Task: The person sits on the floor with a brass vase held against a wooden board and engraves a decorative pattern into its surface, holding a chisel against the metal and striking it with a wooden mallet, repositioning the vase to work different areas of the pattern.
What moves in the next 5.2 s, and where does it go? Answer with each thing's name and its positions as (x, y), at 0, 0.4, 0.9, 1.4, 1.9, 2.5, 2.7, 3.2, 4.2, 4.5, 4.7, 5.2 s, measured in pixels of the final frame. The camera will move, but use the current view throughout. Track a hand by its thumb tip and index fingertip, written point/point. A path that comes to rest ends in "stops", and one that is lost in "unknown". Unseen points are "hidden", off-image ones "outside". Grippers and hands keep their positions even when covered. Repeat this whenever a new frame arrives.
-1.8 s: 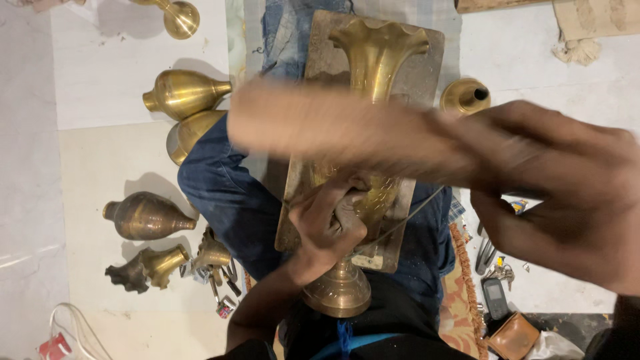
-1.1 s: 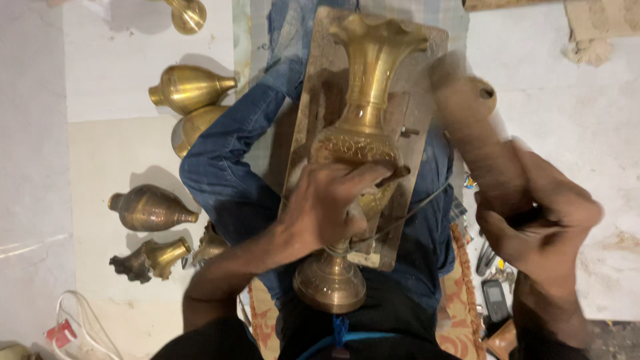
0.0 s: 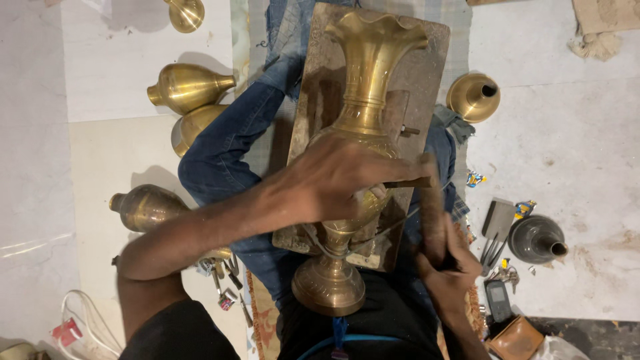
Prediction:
wooden mallet stick: (432, 215) (434, 216) (538, 202) (445, 155) (391, 172) (366, 190) (376, 184) (383, 177) (465, 140) (418, 175) (426, 207) (500, 251)
thin metal chisel: (400, 184) (403, 196) (398, 185) hidden hidden hidden hidden hidden (380, 182) (390, 173) (395, 178) (404, 203)
left hand: (352, 180)/(418, 168) (365, 166)/(426, 185) (355, 178)/(414, 171) (350, 212)/(359, 169) (342, 203)/(346, 190) (348, 218)/(313, 209) (341, 210)/(320, 202) (335, 202)/(335, 190) (354, 214)/(371, 172) (349, 192)/(397, 153) (358, 173)/(414, 154) (373, 175)/(427, 200)
right hand: (419, 255)/(445, 220) (424, 258)/(449, 222) (481, 246)/(498, 226) (525, 204)/(496, 139) (481, 188)/(408, 146) (468, 224)/(406, 181) (462, 220)/(382, 166) (481, 189)/(405, 153) (489, 184)/(474, 129) (432, 228)/(441, 175) (417, 245)/(440, 203) (434, 255)/(463, 242)

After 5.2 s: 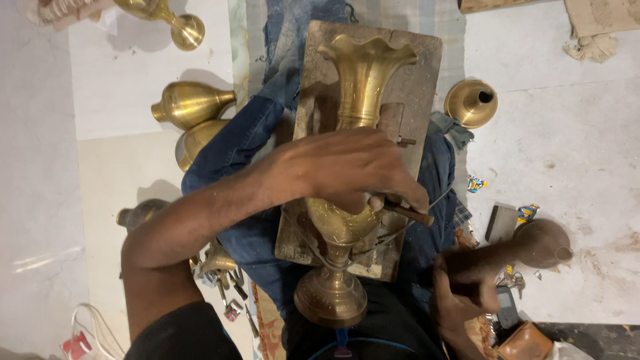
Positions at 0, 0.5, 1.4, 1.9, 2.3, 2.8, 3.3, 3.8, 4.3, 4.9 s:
wooden mallet stick: (505, 256) (487, 249) (409, 132) (372, 163) (413, 139) (475, 197) (523, 297) (518, 332) (534, 325) (379, 121)
thin metal chisel: (404, 211) (403, 194) (348, 183) (350, 183) (351, 183) (394, 195) (412, 224) (406, 231) (359, 171) (346, 178)
left hand: (373, 184)/(427, 208) (359, 176)/(420, 178) (358, 216)/(354, 189) (347, 202)/(352, 192) (363, 206)/(357, 172) (388, 198)/(408, 186) (387, 203)/(430, 215) (381, 210)/(422, 222) (385, 178)/(397, 159) (347, 189)/(346, 158)
right hand: (438, 261)/(467, 248) (463, 260)/(486, 238) (501, 181)/(441, 129) (470, 172)/(380, 144) (498, 184)/(446, 113) (504, 247)/(513, 199) (457, 280)/(479, 282) (457, 284)/(476, 286) (449, 285)/(471, 277) (444, 188)/(440, 122)

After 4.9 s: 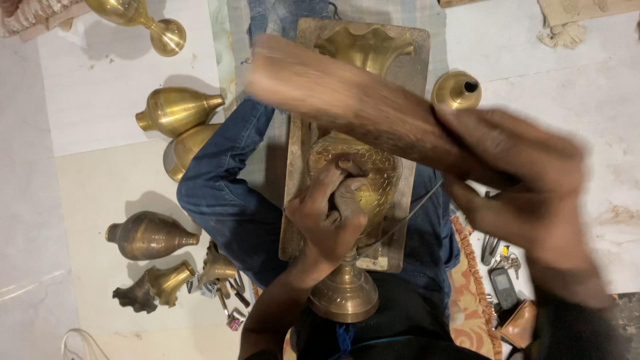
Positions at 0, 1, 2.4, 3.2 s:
wooden mallet stick: (378, 113) (384, 147) (572, 286) (535, 307)
thin metal chisel: (345, 174) hidden (439, 196) (436, 218)
left hand: (346, 185)/(344, 154) (363, 207)/(360, 173) (426, 160)/(470, 177) (409, 182)/(449, 212)
right hand: (445, 175)/(439, 110) (481, 162)/(428, 113) (480, 278)/(501, 264) (480, 275)/(502, 276)

